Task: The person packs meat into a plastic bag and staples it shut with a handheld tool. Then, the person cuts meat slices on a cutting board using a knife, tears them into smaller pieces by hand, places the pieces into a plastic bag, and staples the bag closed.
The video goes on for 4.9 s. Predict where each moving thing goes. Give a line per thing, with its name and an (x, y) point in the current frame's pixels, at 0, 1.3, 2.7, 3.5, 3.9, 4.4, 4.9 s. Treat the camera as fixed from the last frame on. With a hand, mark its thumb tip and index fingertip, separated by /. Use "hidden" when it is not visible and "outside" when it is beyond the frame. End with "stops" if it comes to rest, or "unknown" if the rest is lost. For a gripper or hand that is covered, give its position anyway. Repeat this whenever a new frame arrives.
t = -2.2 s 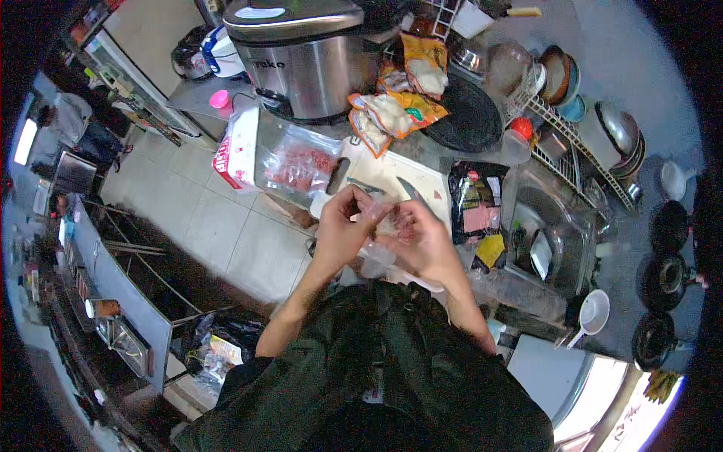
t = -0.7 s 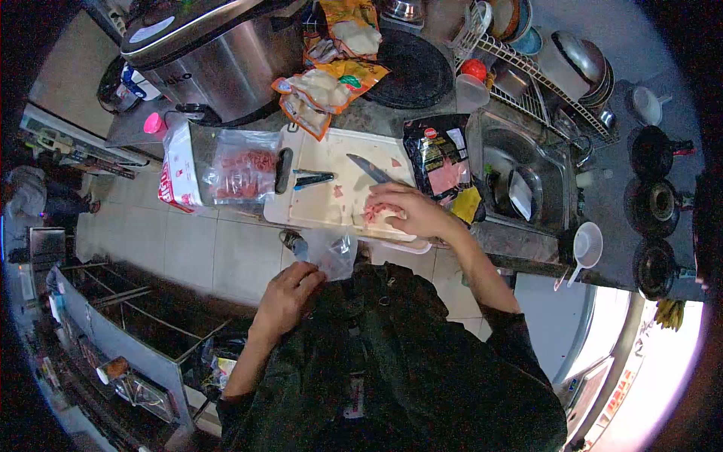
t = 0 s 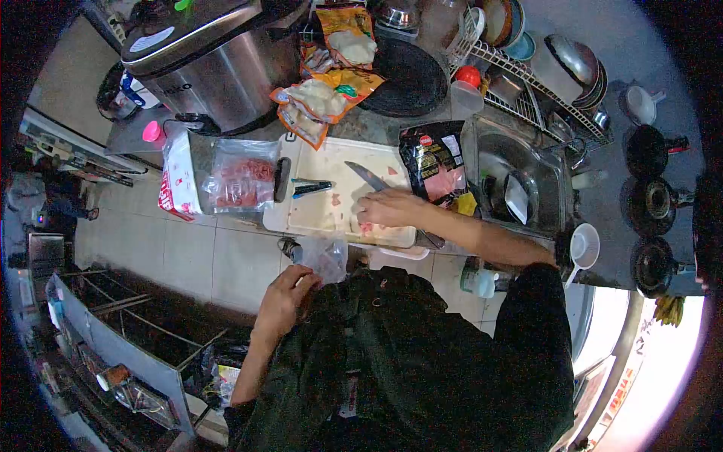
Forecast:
small clear plastic bag: (323, 257) (327, 261) (310, 255) (321, 256) (319, 255) (320, 261) (293, 185)
handful of chopped pink meat: (365, 218) (316, 236) (312, 255) (322, 256) (315, 251) (315, 249) (307, 192)
left hand: (311, 297)/(316, 279) (316, 276)/(318, 262) (306, 283)/(311, 270) (312, 286)/(318, 269) (308, 282)/(315, 263) (305, 269)/(308, 252) (261, 194)/(251, 184)
right hand: (376, 219)/(370, 217) (320, 245)/(313, 240) (364, 236)/(374, 203) (370, 198)/(370, 196) (319, 246)/(314, 237) (345, 255)/(336, 243) (335, 161)/(321, 145)

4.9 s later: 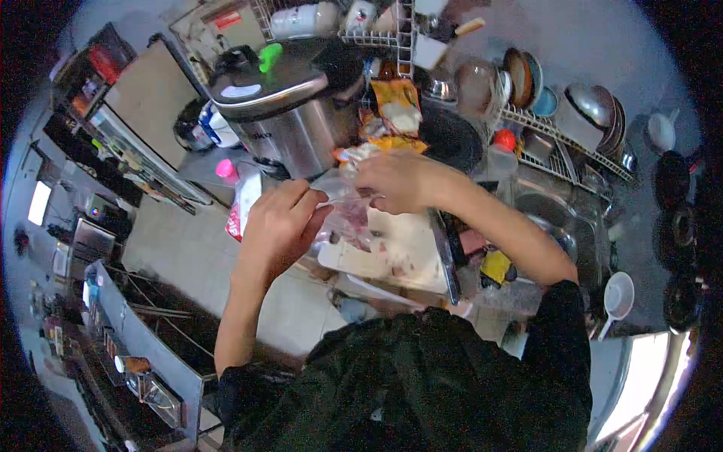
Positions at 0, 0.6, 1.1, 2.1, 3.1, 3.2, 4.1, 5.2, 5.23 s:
small clear plastic bag: (346, 212) (356, 161) (361, 207) (405, 218) (418, 219) (416, 218) (409, 208) (409, 220) (409, 220)
handful of chopped pink meat: (355, 218) (357, 169) (376, 234) (409, 226) (422, 228) (421, 224) (418, 226) (413, 231) (412, 231)
left hand: (323, 212)/(317, 204) (314, 149)/(311, 137) (329, 207)/(308, 198) (371, 192)/(367, 191) (395, 208)/(395, 209) (395, 207)/(394, 206) (372, 189)/(373, 188) (372, 201)/(372, 190) (372, 203)/(371, 191)
right hand: (377, 202)/(368, 189) (383, 144)/(352, 119) (396, 177)/(392, 162) (432, 196)/(435, 189) (428, 215)/(433, 198) (429, 216)/(430, 204) (442, 198)/(435, 194) (446, 200)/(440, 193) (446, 200)/(441, 193)

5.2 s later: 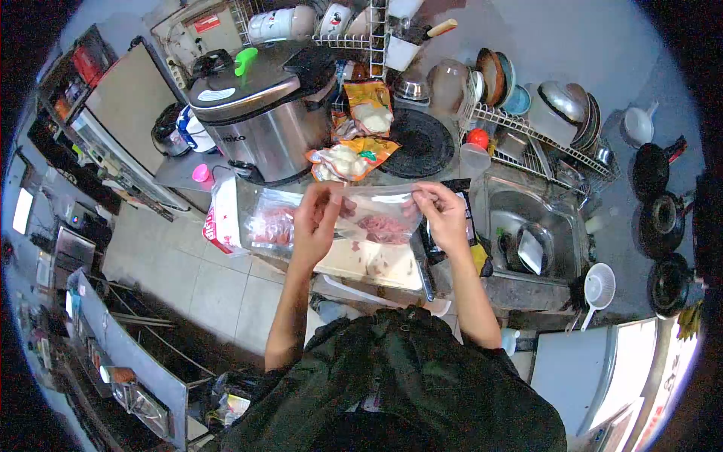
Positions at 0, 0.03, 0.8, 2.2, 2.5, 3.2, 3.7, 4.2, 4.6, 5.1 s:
small clear plastic bag: (378, 216) (378, 216) (377, 229) (384, 218) (387, 213) (384, 209) (380, 218) (374, 229) stops
handful of chopped pink meat: (382, 227) (381, 227) (377, 239) (393, 228) (386, 228) (398, 223) (378, 229) (381, 239) (385, 241) (380, 237)
left hand: (340, 199)/(340, 187) (340, 200)/(340, 188) (333, 217)/(339, 209) (350, 197)/(349, 197) (350, 183)/(355, 186) (349, 185)/(350, 175) (354, 202)/(353, 200) (339, 210)/(338, 207) (327, 220)/(333, 217) (333, 221)/(335, 211)
right hand: (414, 195)/(409, 189) (415, 196)/(410, 189) (424, 223)/(412, 217) (415, 215)/(417, 211) (417, 220)/(414, 205) (421, 191)/(416, 189) (404, 227)/(401, 201) (403, 211)/(402, 205) (416, 220)/(409, 214) (418, 221)/(406, 221)

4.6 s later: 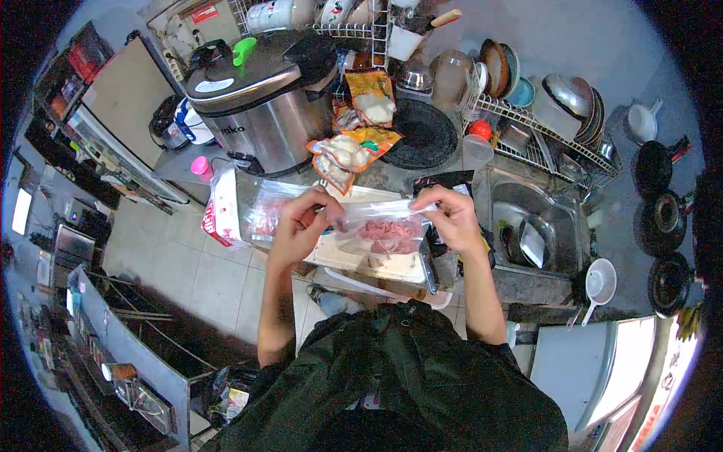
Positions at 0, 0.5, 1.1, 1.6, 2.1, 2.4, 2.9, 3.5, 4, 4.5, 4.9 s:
small clear plastic bag: (382, 227) (381, 224) (369, 222) (362, 233) (329, 233) (299, 244) (308, 241) (347, 239) (354, 241) (356, 243) (359, 245)
handful of chopped pink meat: (390, 235) (384, 231) (364, 230) (366, 238) (326, 240) (293, 248) (305, 246) (340, 244) (349, 246) (355, 249) (356, 250)
blue and metal stapler: hidden hidden hidden hidden hidden (332, 224) (342, 209) (388, 230) (390, 244) stops
left hand: (330, 213)/(336, 210) (336, 214)/(339, 204) (349, 211)/(351, 205) (352, 226)/(352, 218) (302, 221)/(301, 216) (271, 241)/(270, 236) (279, 237)/(279, 231) (328, 232)/(328, 224) (338, 233)/(339, 226) (347, 236)/(349, 229) (349, 236)/(351, 229)
right hand: (421, 213)/(414, 207) (423, 214)/(412, 214) (394, 230)/(389, 213) (377, 230)/(377, 224) (376, 237)/(376, 232) (346, 242)/(339, 219) (345, 220)/(345, 211) (387, 248)/(383, 223) (388, 260)/(389, 236) (385, 258)/(391, 243) (388, 256)/(385, 241)

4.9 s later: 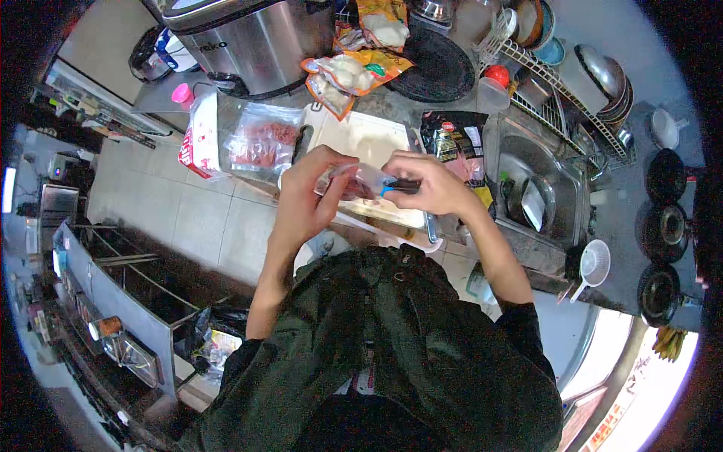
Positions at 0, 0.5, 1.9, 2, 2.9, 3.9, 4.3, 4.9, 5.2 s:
small clear plastic bag: (359, 182) (363, 184) (350, 193) (350, 193) (307, 170) (272, 134) (264, 139) stops
handful of chopped pink meat: (356, 189) (361, 190) hidden hidden (302, 176) (274, 149) (266, 142) stops
blue and metal stapler: (400, 186) (404, 185) (384, 187) (383, 188) (406, 175) (372, 174) (383, 171) stops
left hand: (348, 170)/(351, 161) (353, 174)/(356, 168) (360, 189)/(363, 179) (359, 189)/(362, 179) (266, 153)/(269, 152) (290, 132)/(271, 109) (335, 162)/(323, 135) (434, 155)/(426, 128) (432, 141)/(426, 137)
right hand: (392, 198)/(389, 179) (400, 198)/(396, 176) (379, 208)/(378, 178) (377, 208)/(375, 179) (400, 185)/(402, 170) (367, 176)/(377, 159) (466, 163)/(468, 157) (479, 152)/(487, 160) (496, 148)/(495, 156)

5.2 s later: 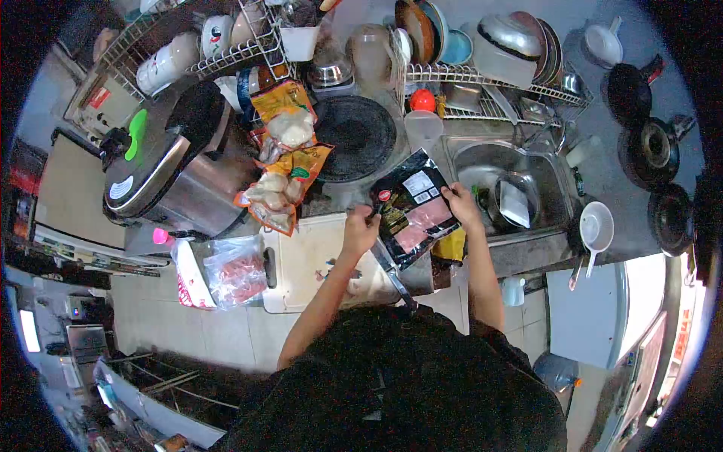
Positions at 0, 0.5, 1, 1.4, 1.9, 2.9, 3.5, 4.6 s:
black package of sliced meat: (413, 209) (395, 206) (388, 210) (387, 208) (390, 207) (390, 209) (395, 216) (399, 215)
round pink meat slice: hidden hidden hidden hidden hidden (376, 226) (360, 195) (384, 237)
left hand: (378, 216)/(371, 213) (345, 193)/(342, 192) (391, 230)/(379, 216) (392, 235)/(378, 213) (390, 235)/(376, 213) (386, 228)/(378, 214) (348, 192)/(348, 195) (386, 256)/(379, 241)
right hand: (443, 187)/(446, 194) (440, 190)/(437, 193) (432, 208)/(434, 207) (432, 213)/(433, 213) (431, 220)/(433, 212) (423, 231)/(439, 214) (430, 228)/(442, 210) (393, 246)/(388, 238)

